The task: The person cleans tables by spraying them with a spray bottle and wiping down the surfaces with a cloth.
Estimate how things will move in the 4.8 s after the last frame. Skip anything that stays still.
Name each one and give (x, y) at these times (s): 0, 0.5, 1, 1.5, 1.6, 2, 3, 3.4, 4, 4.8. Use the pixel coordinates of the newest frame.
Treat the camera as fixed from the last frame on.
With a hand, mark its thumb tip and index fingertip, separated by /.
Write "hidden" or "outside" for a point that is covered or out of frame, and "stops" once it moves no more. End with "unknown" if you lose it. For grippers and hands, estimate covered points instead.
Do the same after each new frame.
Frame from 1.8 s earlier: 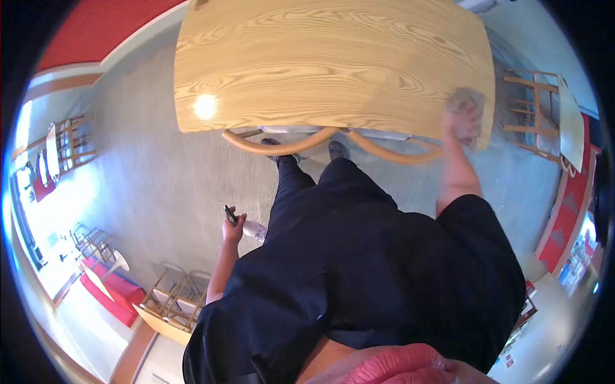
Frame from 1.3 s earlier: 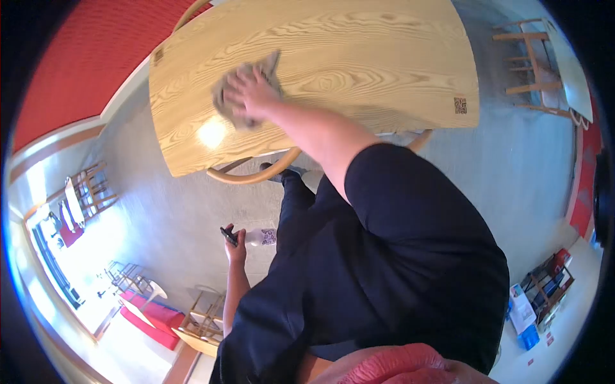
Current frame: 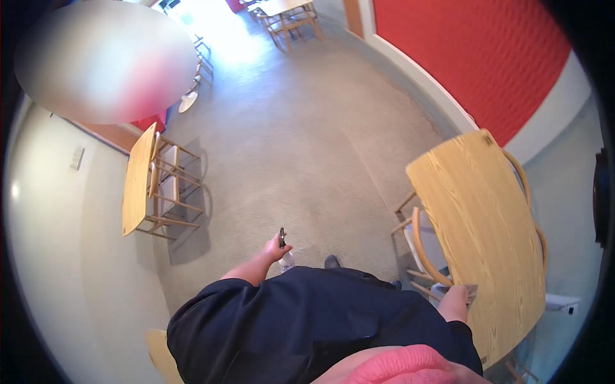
white spray bottle with black trigger: (285, 257) (246, 259) (255, 225) (247, 280) (244, 298) (206, 334) (179, 359) (185, 372) (165, 383) outside
gray-brown cleaning cloth: (467, 295) (443, 247) (371, 171) (310, 119) (288, 130) (254, 199) (200, 350) (216, 357) (177, 369) (180, 363)
left hand: (292, 248)/(284, 232) (250, 251)/(240, 241) (254, 213)/(245, 208) (236, 274)/(228, 280) (231, 293)/(224, 299) (197, 342)/(194, 345) (174, 355)/(172, 355) (188, 375)/(186, 374) (161, 379)/(159, 376) outside
right hand: (473, 289)/(475, 294) (447, 241)/(448, 244) (401, 149)/(402, 154) (302, 117)/(304, 122) (280, 124)/(282, 128) (235, 176)/(240, 180) (171, 351)/(175, 350) (166, 347)/(166, 347) (161, 332)/(162, 330) (162, 335)/(160, 326)

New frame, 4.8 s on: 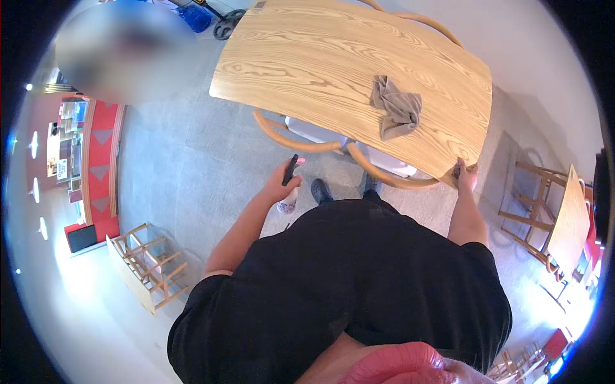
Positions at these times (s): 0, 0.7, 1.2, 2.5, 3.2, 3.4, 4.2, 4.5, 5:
white spray bottle with black trigger: (288, 194) (311, 153) (358, 157) (259, 153) (260, 163) (264, 165) (259, 168) (262, 168) (262, 180)
gray-brown cleaning cloth: (396, 108) (372, 121) (468, 186) (451, 152) (401, 116) (484, 113) (466, 84) (343, 74) (485, 93)
left hand: (301, 178)/(299, 163) (328, 115)/(326, 122) (382, 122)/(380, 129) (257, 124)/(263, 128) (257, 134)/(251, 134) (263, 137)/(257, 138) (247, 141)/(244, 145) (248, 140)/(243, 145) (248, 156)/(244, 161)
right hand: (461, 158)/(474, 159) (362, 137)/(363, 119) (480, 183)/(486, 181) (439, 141)/(452, 132) (408, 117)/(408, 100) (481, 101)/(489, 93) (462, 61)/(471, 57) (346, 68)/(341, 55) (480, 78)/(490, 74)

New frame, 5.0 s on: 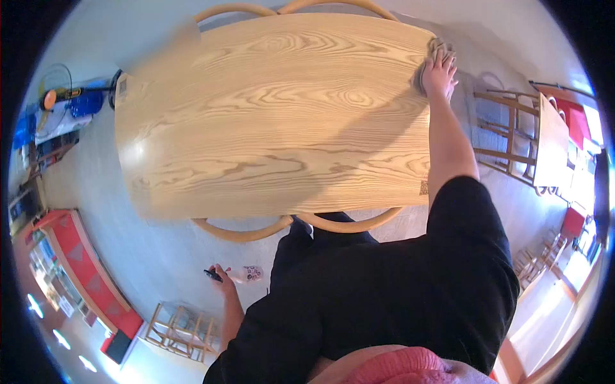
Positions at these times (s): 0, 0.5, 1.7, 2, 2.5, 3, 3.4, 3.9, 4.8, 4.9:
white spray bottle with black trigger: (240, 275) (237, 277) (170, 247) (176, 252) (173, 241) (173, 254) (183, 251) (182, 255) (174, 265) (172, 266)
gray-brown cleaning cloth: (434, 67) (222, 132) (158, 183) (316, 156) (136, 202) (132, 90) (150, 116) (281, 46) (271, 155) (349, 160)
left hand: (215, 264)/(214, 264) (213, 268)/(211, 269) (158, 238)/(154, 236) (164, 243)/(161, 242) (163, 234)/(160, 233) (166, 246)/(160, 246) (175, 245)/(170, 242) (172, 248)/(168, 246) (163, 255)/(160, 251) (161, 254)/(156, 249)
right hand: (428, 57)/(440, 47) (217, 141)/(203, 126) (160, 192)/(153, 180) (304, 151)/(323, 134) (140, 215)/(130, 208) (120, 89)/(120, 73) (146, 120)/(140, 108) (267, 40)/(281, 31) (261, 160)/(268, 142) (336, 149)/(354, 136)

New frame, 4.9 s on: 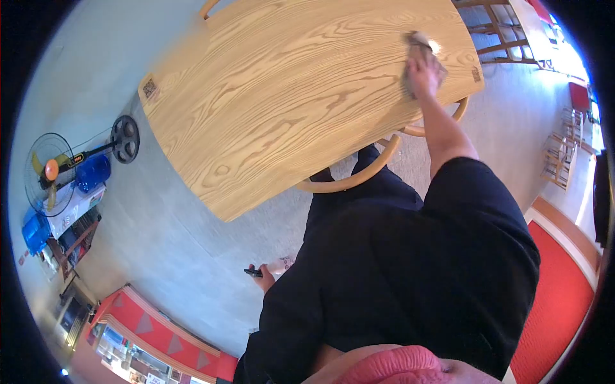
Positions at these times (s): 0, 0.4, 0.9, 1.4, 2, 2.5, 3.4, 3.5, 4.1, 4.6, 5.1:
white spray bottle with black trigger: (275, 268) (282, 249) (292, 242) (290, 244) (488, 142) (547, 145) (550, 82) (549, 84) (559, 81) (557, 58) (546, 46)
gray-brown cleaning cloth: (421, 65) (356, 78) (451, 74) (477, 89) (499, 186) (512, 181) hidden hidden (554, 137) (561, 128) (564, 77)
left hand: (257, 261)/(247, 261) (265, 252)/(254, 256) (272, 254)/(264, 256) (271, 249)/(250, 251) (498, 127)/(495, 109) (555, 134)/(555, 126) (556, 71)/(554, 71) (555, 70)/(553, 72) (564, 74)/(562, 75) unknown
right hand: (407, 60)/(415, 45) (346, 99)/(346, 66) (446, 94)/(447, 74) (477, 89)/(484, 84) (504, 188)/(501, 186) (519, 193)/(516, 188) (531, 192)/(529, 191) (535, 189)/(533, 189) (557, 144)/(554, 146) (565, 128)/(561, 128) (567, 75)/(565, 75)

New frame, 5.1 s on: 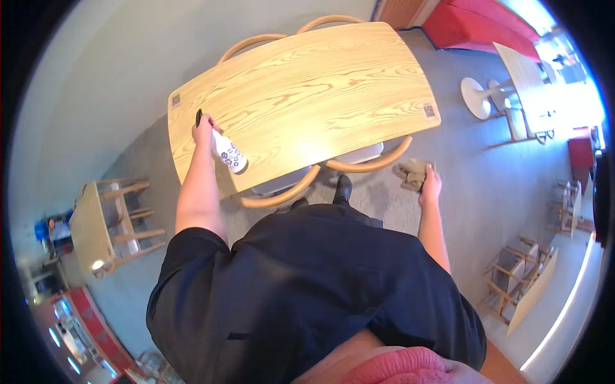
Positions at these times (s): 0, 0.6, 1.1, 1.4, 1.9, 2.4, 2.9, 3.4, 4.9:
white spray bottle with black trigger: (225, 150) (277, 213) (235, 260) (247, 303) (240, 252) (244, 277) (262, 233) (276, 235) (268, 204)
gray-brown cleaning cloth: (412, 175) (350, 114) (313, 113) (279, 119) (210, 179) (313, 117) (328, 128) (425, 109) (391, 53)
left hand: (209, 114)/(213, 119) (257, 182)/(262, 184) (218, 246)/(216, 244) (233, 287)/(231, 288) (238, 240)/(234, 236) (245, 263)/(239, 256) (268, 230)/(264, 220) (257, 222)/(253, 232) (245, 206)/(249, 210)
right hand: (430, 163)/(426, 166) (348, 90)/(348, 93) (306, 108)/(317, 90) (268, 111)/(274, 93) (216, 188)/(204, 176) (301, 112)/(315, 93) (313, 132)/(304, 121) (417, 104)/(428, 95) (386, 40)/(396, 37)

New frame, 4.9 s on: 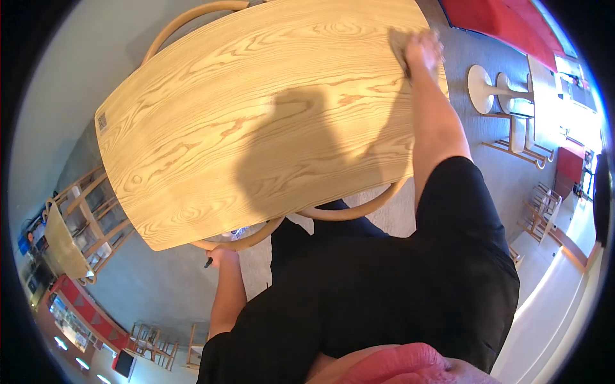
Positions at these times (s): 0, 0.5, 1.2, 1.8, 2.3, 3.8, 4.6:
white spray bottle with black trigger: (229, 240) (226, 243) (227, 240) (213, 260) (188, 270) (205, 274) (207, 271)
gray-brown cleaning cloth: (411, 50) (206, 128) (432, 91) (344, 58) (110, 163) (156, 218) (171, 204)
left hand: (204, 249)/(210, 248) (204, 247)/(211, 243) (208, 244)/(214, 241) (196, 259)/(194, 259) (177, 269)/(174, 272) (190, 266)/(187, 266) (196, 263)/(186, 260)
right hand: (411, 31)/(426, 28) (188, 155)/(167, 135) (428, 74)/(442, 65) (326, 43)/(348, 28) (99, 176)/(91, 160) (162, 235)/(148, 221) (160, 229)/(145, 213)

